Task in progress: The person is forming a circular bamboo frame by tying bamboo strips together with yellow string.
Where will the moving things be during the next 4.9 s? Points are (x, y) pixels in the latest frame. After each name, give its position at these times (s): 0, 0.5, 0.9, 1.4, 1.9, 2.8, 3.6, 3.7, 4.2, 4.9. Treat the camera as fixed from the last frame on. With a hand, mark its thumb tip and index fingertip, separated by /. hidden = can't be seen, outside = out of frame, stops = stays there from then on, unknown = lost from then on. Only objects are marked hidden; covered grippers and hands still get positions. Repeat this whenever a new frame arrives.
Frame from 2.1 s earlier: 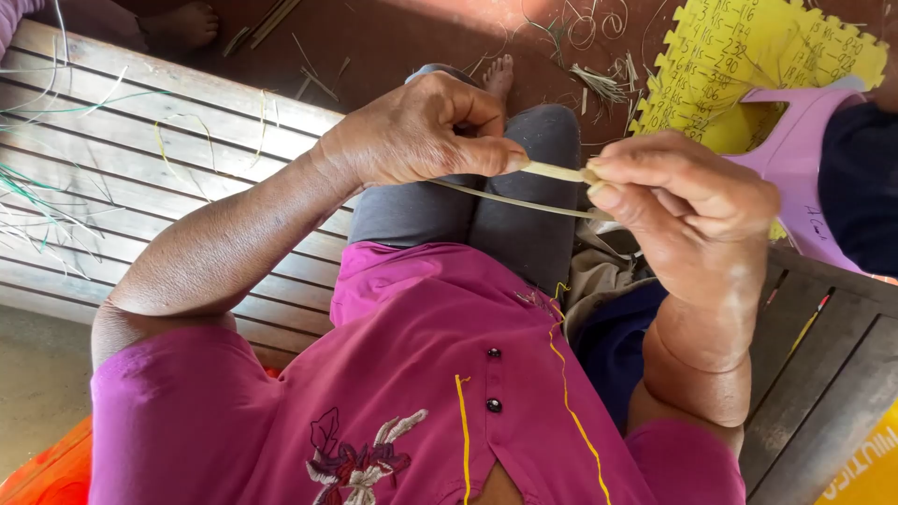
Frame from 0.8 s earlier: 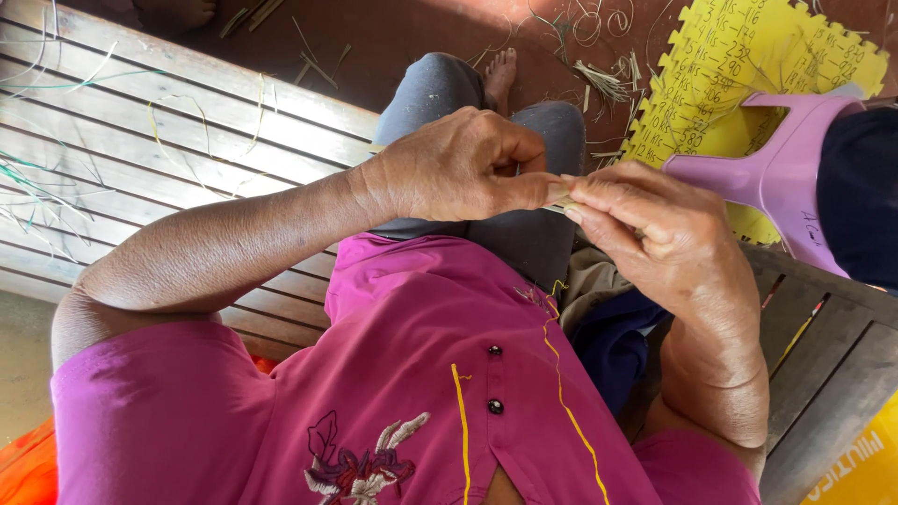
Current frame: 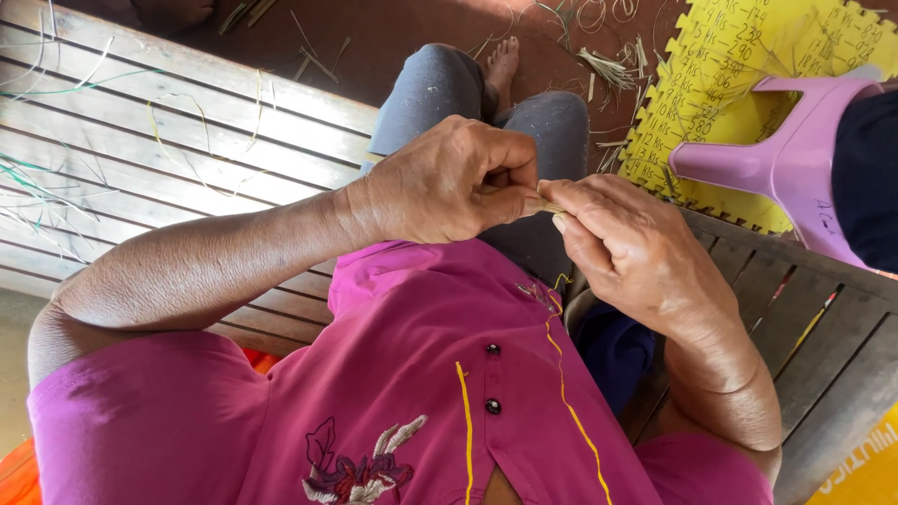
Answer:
bamboo strip hoop: (544, 205) (528, 122) (620, 74) (545, 61) (556, 73) (480, 42) (493, 100) (493, 107) (524, 142) (564, 145)
yellow string: (565, 401) (565, 401) (565, 401) (565, 401) (565, 401) (565, 401) (565, 401) (565, 401) (565, 401) (522, 373)
left hand: (539, 205)/(518, 206) (548, 233)/(519, 232) (521, 190)/(510, 190) (494, 187)/(514, 147) (460, 155)/(481, 163) (304, 82)/(319, 89) (344, 139)/(356, 154) (354, 149)/(366, 165) (453, 163)/(465, 175) (497, 205)/(521, 197)
right hand: (561, 213)/(546, 186) (550, 249)/(546, 259) (540, 205)/(523, 178) (509, 180)/(495, 160) (461, 179)/(456, 161) (525, 155)/(522, 146) (629, 83)/(583, 98) (618, 87)/(575, 105) (656, 232)/(642, 191) (556, 344)/(552, 328)

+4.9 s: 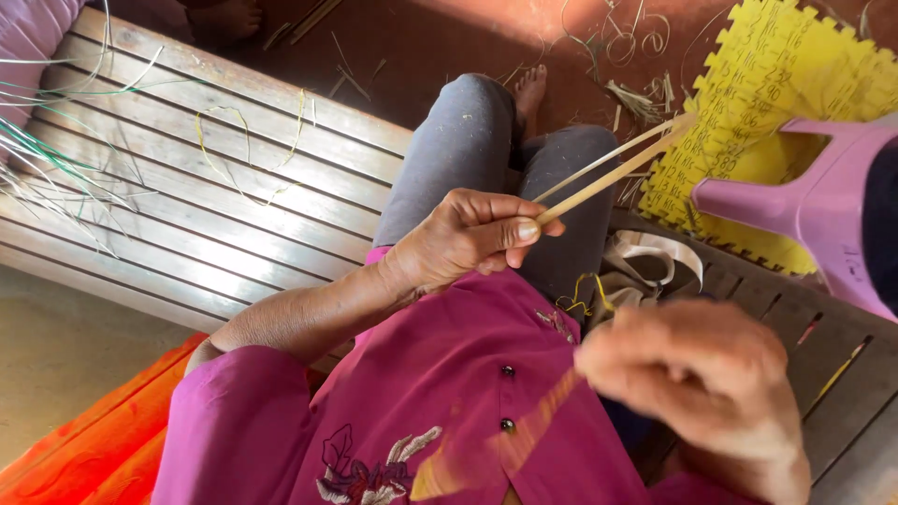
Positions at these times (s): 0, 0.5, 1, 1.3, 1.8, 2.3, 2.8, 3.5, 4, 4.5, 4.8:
bamboo strip hoop: (603, 175) (590, 161) (614, 167) (622, 172) (553, 227) (558, 207) (582, 227) (661, 262) (654, 272) (635, 268) (641, 272)
yellow string: (554, 396) (531, 190) (496, 187) (490, 186) (481, 159) (476, 141) (516, 153) (597, 188) (660, 200) (614, 211) (619, 222)
left hand: (534, 228)/(557, 222) (532, 219)/(546, 184) (542, 226)/(539, 210) (546, 224)/(531, 219) (532, 231)/(515, 217) (533, 206)/(516, 197) (579, 235)/(563, 222) (665, 280)/(647, 270) (674, 263)/(665, 265) (653, 268)/(634, 279) (647, 274)/(625, 298)
right hand: (592, 369)/(588, 354) (561, 215)/(553, 210) (547, 236)/(542, 234) (587, 220)/(567, 227) (544, 195)/(548, 196) (542, 168)/(540, 171) (585, 218)/(587, 215) (653, 282)/(632, 273) (664, 278)/(649, 277) (651, 279)/(629, 272) (656, 285)/(639, 282)

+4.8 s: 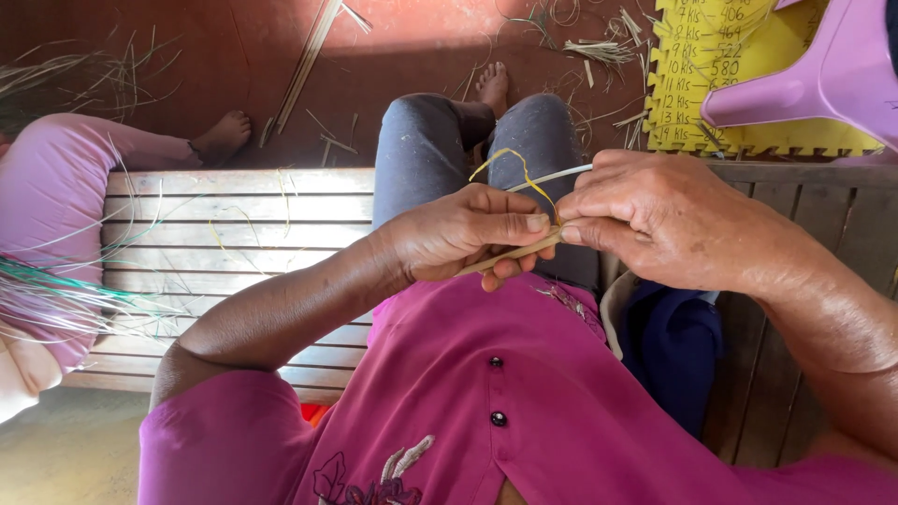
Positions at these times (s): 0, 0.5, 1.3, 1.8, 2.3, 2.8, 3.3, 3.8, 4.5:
bamboo strip hoop: (547, 224) (564, 218) (561, 226) (542, 221) (541, 210) (524, 220) (482, 198) (510, 185) (485, 161)
yellow string: (533, 184) (551, 195) (540, 231) (535, 214) (519, 201) (471, 175) (457, 154) (452, 171) (476, 144)
left hand: (545, 225)/(546, 254) (555, 249)/(557, 266) (552, 287)/(556, 306) (543, 263)/(536, 251) (533, 247)/(526, 259) (495, 230)/(500, 236) (475, 209)/(487, 208) (455, 206)/(465, 201) (434, 166)/(448, 161)
right hand: (564, 232)/(556, 234) (576, 244)/(567, 245) (572, 275)/(583, 292) (557, 259)/(562, 263) (551, 240)/(571, 252) (510, 202)/(519, 213) (500, 201)/(521, 219) (496, 181)/(497, 188) (517, 218)/(514, 155)

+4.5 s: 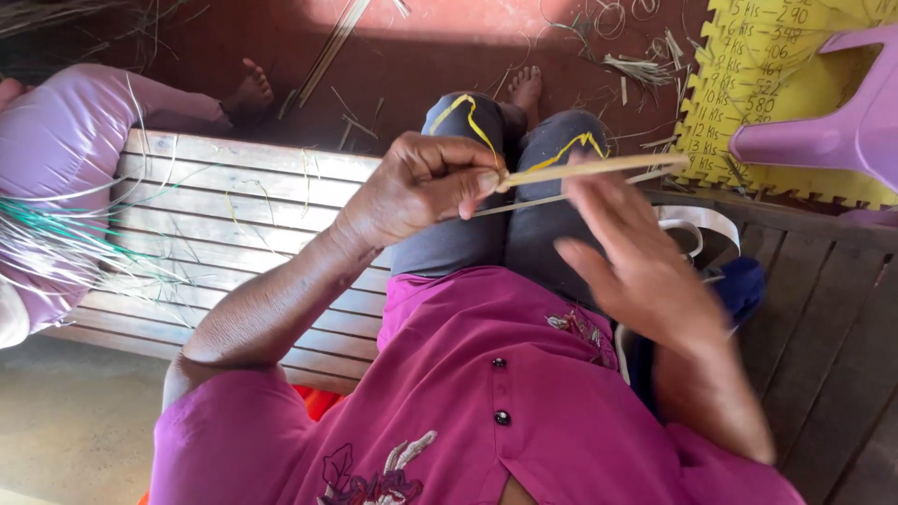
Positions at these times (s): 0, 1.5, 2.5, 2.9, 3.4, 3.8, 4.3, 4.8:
bamboo strip hoop: (547, 180) (548, 170) (555, 183) (540, 185) (559, 191) (570, 193) (575, 194) (578, 188)
yellow string: (540, 161) (513, 167) (550, 186) (537, 177) (518, 203) (547, 216) (572, 186) (572, 178)
left hand: (494, 178)/(507, 174) (508, 158)/(514, 172) (528, 163)/(533, 156) (535, 157)/(537, 159) (564, 170)/(558, 185) (566, 173)/(554, 196) (570, 181)/(561, 197) (569, 176)/(561, 191)
right hand: (572, 243)/(577, 177) (488, 193)/(498, 176) (585, 167)/(572, 168) (537, 165)/(539, 135) (586, 168)/(578, 157) (589, 181)/(586, 162) (624, 177)/(595, 170) (591, 165)/(584, 164)

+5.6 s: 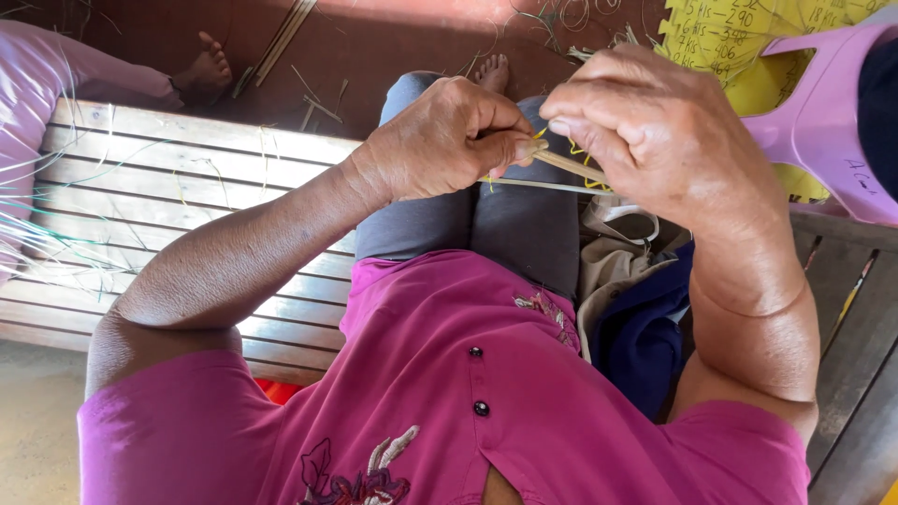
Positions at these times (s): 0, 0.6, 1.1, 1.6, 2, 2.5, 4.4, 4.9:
bamboo strip hoop: (550, 166) (531, 136) (533, 149) (527, 150) (524, 131) (525, 135) (485, 138) (596, 215)
yellow string: (547, 137) (587, 74) (593, 88) (603, 101) (556, 137) (588, 142) (585, 410) (585, 410)
left hand: (535, 145)/(520, 170) (520, 93)/(508, 119) (534, 110)/(521, 134) (525, 115)/(511, 140) (527, 77)/(523, 104) (532, 84)/(526, 108) (617, 70)/(589, 117) (597, 198)/(576, 230)
right hand: (571, 106)/(555, 114) (538, 203)/(567, 147) (550, 116)/(596, 57) (542, 110)/(539, 100) (516, 229)/(509, 190) (521, 144)/(563, 75) (685, 136)/(652, 98) (623, 203)/(610, 226)

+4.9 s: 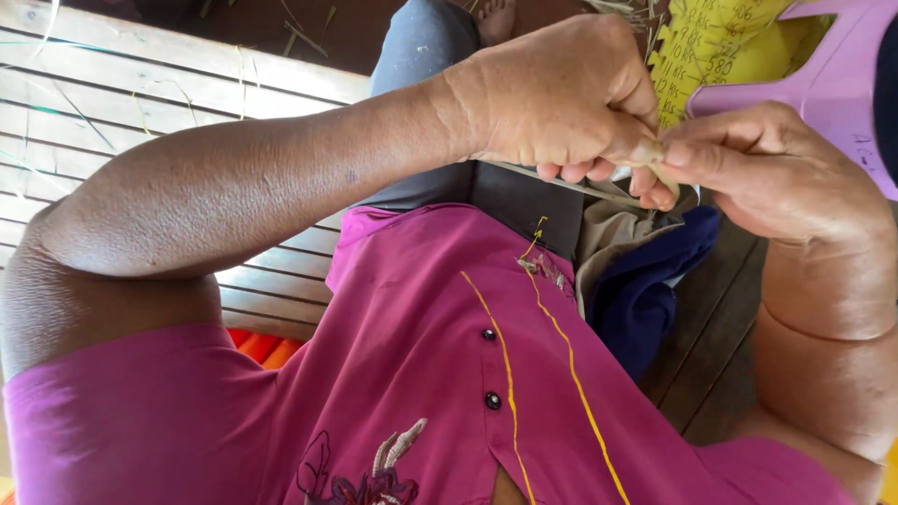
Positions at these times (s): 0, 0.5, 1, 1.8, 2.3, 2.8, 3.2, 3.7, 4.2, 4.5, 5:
bamboo strip hoop: (638, 168) (486, 237) (510, 219) (563, 182) (562, 174) (563, 172) (567, 168) (576, 165) (590, 109) (579, 80) (560, 56)
yellow string: (575, 379) (575, 379) (575, 379) (575, 379) (575, 379) (575, 379) (575, 379) (575, 379) (575, 379) (577, 284) (516, 259)
left hand: (649, 147)/(621, 182) (512, 355)/(501, 358) (510, 317)/(511, 327) (534, 303)/(544, 319) (546, 302)/(536, 302) (539, 297)/(529, 297) (546, 292)/(541, 286) (556, 292)/(553, 292) (555, 205)/(558, 223) (532, 151)/(545, 170) (514, 126)/(540, 123)
right hand: (667, 156)/(647, 183) (518, 357)/(526, 346) (531, 323)/(534, 309) (585, 293)/(582, 309) (566, 294)/(580, 271) (562, 289)/(573, 270) (571, 275)/(576, 281) (580, 270)/(590, 289) (612, 380)/(536, 414) (615, 393)/(572, 407) (647, 206)/(635, 212)

